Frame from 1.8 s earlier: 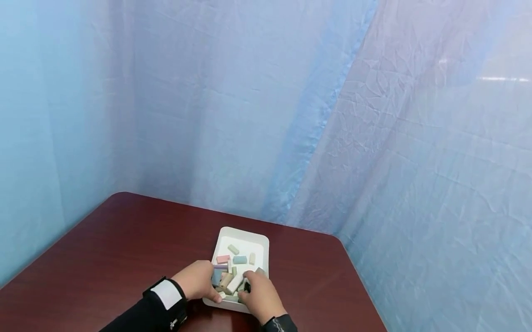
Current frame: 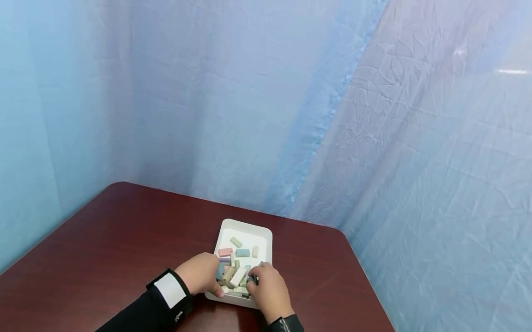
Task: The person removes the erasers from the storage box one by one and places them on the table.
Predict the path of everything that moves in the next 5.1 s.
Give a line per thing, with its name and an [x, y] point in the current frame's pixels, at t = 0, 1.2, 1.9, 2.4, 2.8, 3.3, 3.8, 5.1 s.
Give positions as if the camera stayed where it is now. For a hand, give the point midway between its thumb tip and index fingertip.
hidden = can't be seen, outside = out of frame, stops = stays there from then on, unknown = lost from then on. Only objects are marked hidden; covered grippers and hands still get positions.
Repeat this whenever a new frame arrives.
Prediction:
blue eraser: [255, 279] hidden hidden hidden hidden [294, 296] stops
white eraser: [239, 276] [239, 276] [239, 276] [239, 276] [239, 276] [239, 276] [237, 276] [263, 282]
right hand: [251, 279] [293, 281] [294, 287] [295, 284] [285, 268] [252, 262] [240, 276] [262, 285]

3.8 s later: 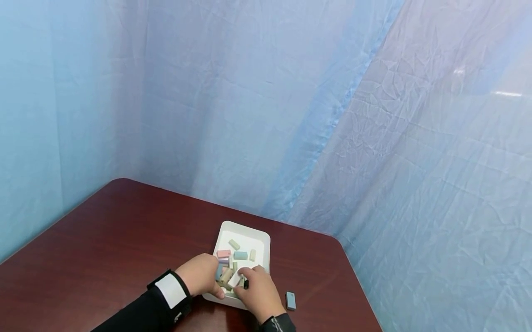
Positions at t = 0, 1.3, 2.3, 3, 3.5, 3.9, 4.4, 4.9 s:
white eraser: [235, 279] [261, 286] [304, 299] [309, 308] hidden hidden hidden hidden
right hand: [238, 279] [260, 289] [301, 302] [307, 313] [309, 313] [307, 313] [306, 311] [308, 306]

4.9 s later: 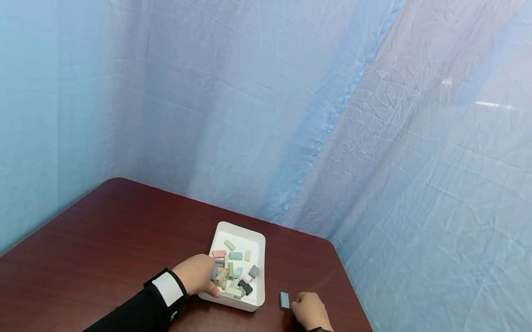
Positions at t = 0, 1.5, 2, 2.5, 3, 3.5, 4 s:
right hand: [301, 305] [224, 288] [228, 286] [231, 285] [238, 283] [235, 286] [232, 288]

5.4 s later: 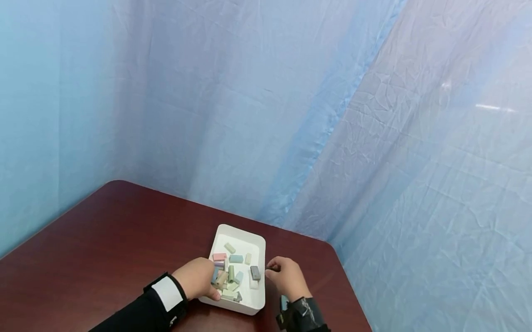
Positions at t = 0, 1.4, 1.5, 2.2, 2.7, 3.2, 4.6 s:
black eraser: [274, 268] hidden hidden hidden hidden [292, 296] [292, 296]
right hand: [267, 271] [286, 287] [286, 288] [287, 287] [260, 271] [229, 288] [231, 292]

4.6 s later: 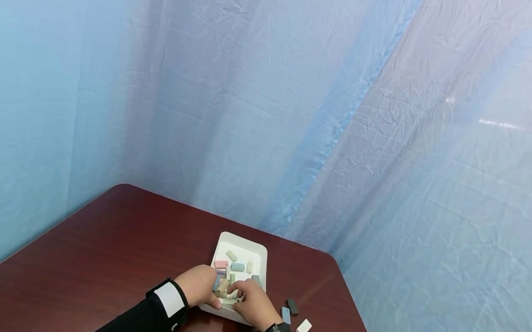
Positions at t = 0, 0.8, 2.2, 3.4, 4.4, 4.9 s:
long pale green eraser: [230, 301] [232, 300] [235, 297] [273, 285] [315, 315] [316, 315]
right hand: [230, 300] [224, 302] [234, 300] [268, 285] [315, 313] [316, 316]

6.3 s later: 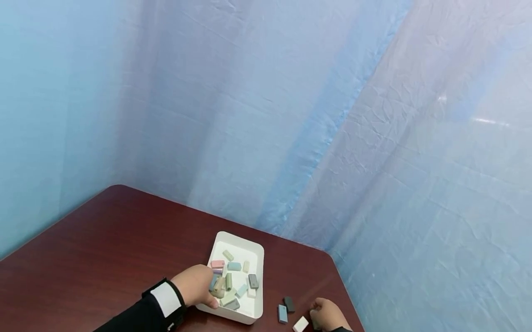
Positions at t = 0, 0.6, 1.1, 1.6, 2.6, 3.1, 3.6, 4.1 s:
right hand: [312, 311] [252, 282] [224, 287] [228, 299] [231, 307] [226, 309] stops

